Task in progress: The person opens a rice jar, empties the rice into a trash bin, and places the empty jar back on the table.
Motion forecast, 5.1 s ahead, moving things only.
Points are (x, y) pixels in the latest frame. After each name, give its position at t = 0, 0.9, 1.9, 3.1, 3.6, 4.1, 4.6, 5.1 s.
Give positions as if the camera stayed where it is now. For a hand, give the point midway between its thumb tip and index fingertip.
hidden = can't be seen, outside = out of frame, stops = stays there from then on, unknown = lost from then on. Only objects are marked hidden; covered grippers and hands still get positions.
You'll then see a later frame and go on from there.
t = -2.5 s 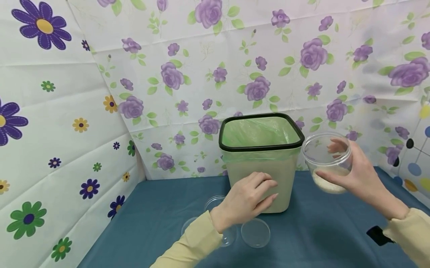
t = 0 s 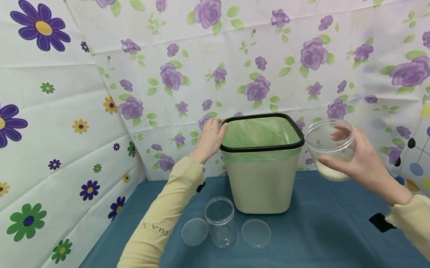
clear plastic rice jar: (331, 150) (332, 148) (332, 138) (322, 119) (316, 110) (309, 104) (299, 100) (294, 102)
left hand: (222, 122) (221, 136) stops
right hand: (323, 143) (323, 142) (322, 133) (312, 114) (308, 106) (299, 102) (290, 101) (283, 106)

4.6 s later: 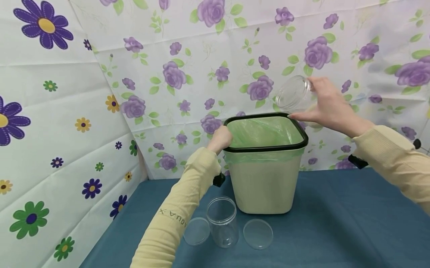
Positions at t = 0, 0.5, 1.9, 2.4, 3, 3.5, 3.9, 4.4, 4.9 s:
clear plastic rice jar: (303, 100) (298, 102) (291, 111) (287, 111) (281, 110) (279, 113) (274, 115) (277, 117) (269, 120)
right hand: (294, 100) (287, 106) (277, 115) (273, 118) (271, 121) (265, 119) (263, 123) (264, 123) (261, 127)

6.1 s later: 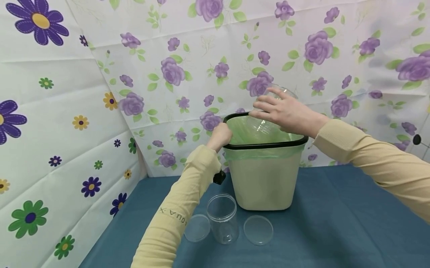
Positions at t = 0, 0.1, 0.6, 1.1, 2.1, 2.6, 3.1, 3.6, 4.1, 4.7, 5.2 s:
clear plastic rice jar: (271, 112) (268, 115) (269, 102) (271, 103) (278, 103) (282, 104) (289, 113) (298, 132) (302, 155) (299, 176) (297, 188)
right hand: (260, 118) (261, 119) (263, 104) (264, 97) (272, 93) (274, 95) (283, 101) (291, 119) (296, 144) (293, 167) (291, 179)

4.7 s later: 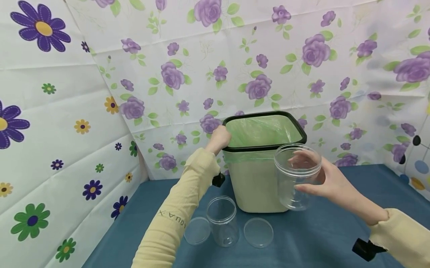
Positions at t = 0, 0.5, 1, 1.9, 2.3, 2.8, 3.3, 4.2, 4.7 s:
clear plastic rice jar: (297, 177) (295, 190) (296, 200) (292, 215) (291, 218) stops
right hand: (291, 169) (290, 181) (290, 192) (287, 205) (287, 208) (287, 210) (290, 209) (305, 198) (309, 181)

